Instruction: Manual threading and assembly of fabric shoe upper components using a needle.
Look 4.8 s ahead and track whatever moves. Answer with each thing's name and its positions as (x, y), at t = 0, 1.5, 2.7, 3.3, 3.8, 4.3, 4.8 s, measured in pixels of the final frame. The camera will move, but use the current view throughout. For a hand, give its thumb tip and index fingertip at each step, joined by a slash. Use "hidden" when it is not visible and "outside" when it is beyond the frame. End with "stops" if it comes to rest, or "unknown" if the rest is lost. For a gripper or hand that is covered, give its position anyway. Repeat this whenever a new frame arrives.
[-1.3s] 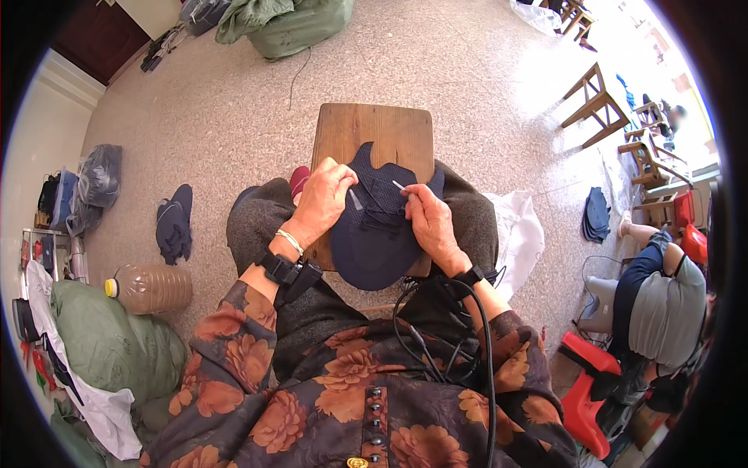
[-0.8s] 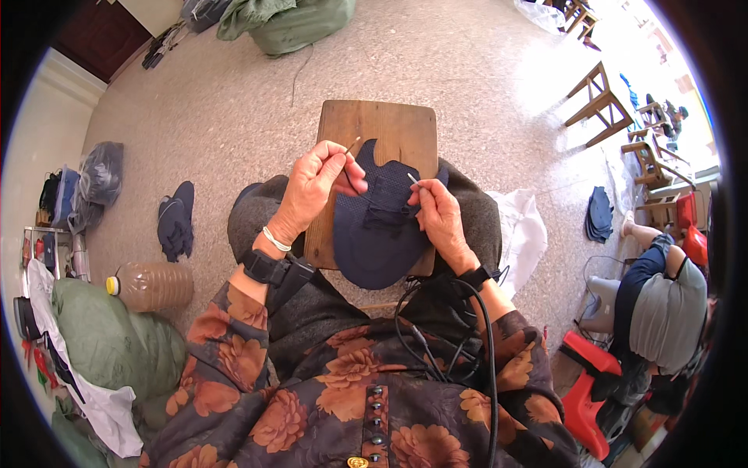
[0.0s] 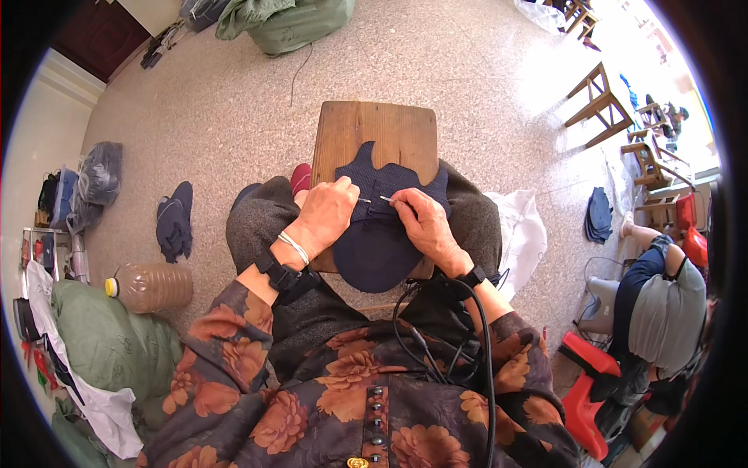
left hand: (349, 197)/(348, 197) (351, 197)/(345, 197) (357, 202)/(353, 199) (358, 201)/(355, 199) (362, 203)/(359, 200) (363, 198)/(362, 195) (362, 197)/(365, 190)
right hand: (400, 203)/(398, 202) (393, 211)/(392, 213) (389, 212)/(395, 201) (397, 205)/(396, 194) (388, 208)/(394, 200) (381, 203)/(386, 200) (436, 208)/(440, 211)

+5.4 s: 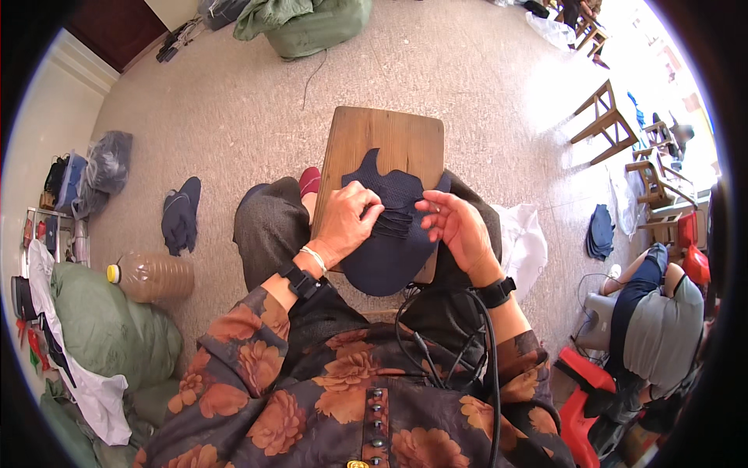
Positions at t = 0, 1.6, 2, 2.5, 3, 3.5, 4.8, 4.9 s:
dark shoelace: (395, 218) (410, 208) (406, 213) (406, 218) (408, 208) (409, 208) (408, 200) (410, 200)
left hand: (380, 204)/(375, 204) (405, 218)/(410, 197) (396, 210)/(403, 190) (395, 204)/(397, 199) (400, 204)/(401, 198) (403, 205)/(403, 198) (399, 197)/(396, 192) (395, 194)/(392, 189)
right hand: (446, 195)/(427, 194) (423, 203)/(425, 201) (477, 214)/(477, 207) (451, 216)/(451, 207) (421, 206)/(424, 203) (422, 204)/(423, 201) (426, 196)/(422, 193) (436, 195)/(433, 191)

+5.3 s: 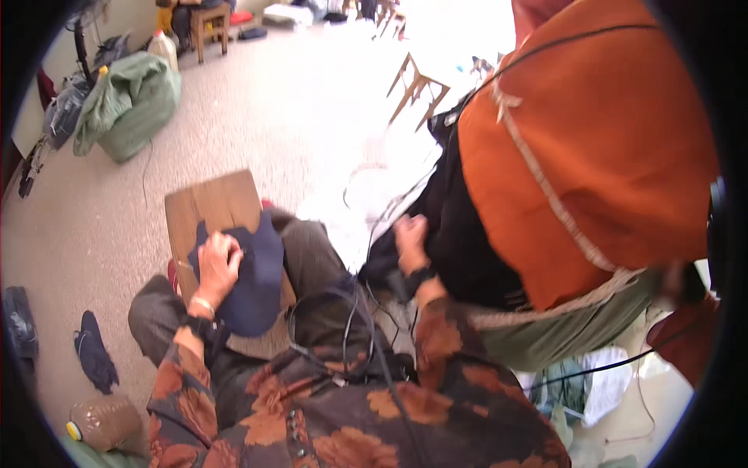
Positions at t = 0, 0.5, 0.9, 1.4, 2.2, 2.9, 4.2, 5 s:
navy fabric shoe upper: (247, 274) (252, 277) (245, 304) (240, 299) (246, 297) (242, 297) (253, 297) (251, 300)
threading needle: (185, 264) (190, 267) (185, 291) (184, 291) (184, 292) (184, 291) (190, 284) (188, 286)
dark shoelace: (248, 257) (248, 257) (246, 288) (239, 289) (245, 286) (245, 286) (253, 283) (252, 283)
left hand: (250, 249)/(246, 247) (247, 259)/(239, 257) (241, 277)/(239, 272) (207, 268)/(210, 264) (237, 274)/(235, 273) (231, 272)/(230, 270) (242, 264)/(241, 265) (244, 268)/(243, 271)
right hand: (376, 234)/(375, 228) (337, 242)/(333, 237) (265, 275)/(254, 266) (268, 272)/(257, 265) (315, 247)/(310, 247) (416, 262)/(417, 259) (261, 265)/(265, 262) (265, 266)/(268, 265)

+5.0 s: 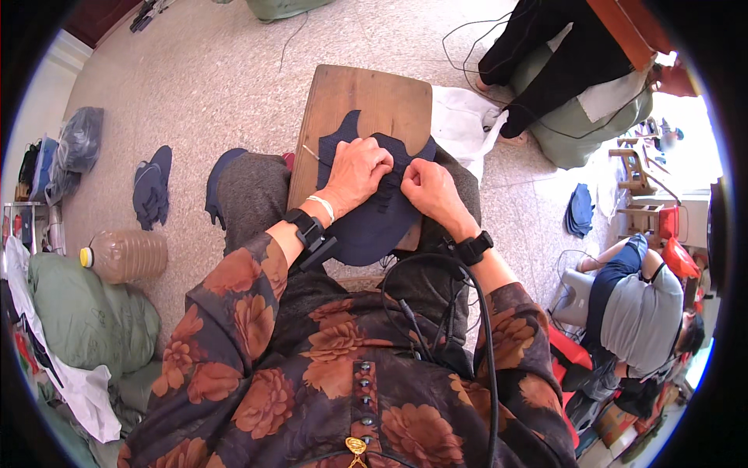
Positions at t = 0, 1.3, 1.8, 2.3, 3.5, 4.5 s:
dark shoelace: (387, 187) (377, 184) (380, 182) (380, 186) (356, 181) (366, 189)
left hand: (387, 167)/(385, 170) (368, 181)/(363, 175) (370, 172)/(365, 169) (369, 175)/(363, 174) (344, 186)/(339, 175) (345, 175)/(342, 167)
right hand: (409, 177)/(412, 179) (391, 183)/(401, 171) (398, 176)/(403, 171) (400, 181)/(403, 177) (363, 187)/(367, 182) (407, 193)/(405, 187)

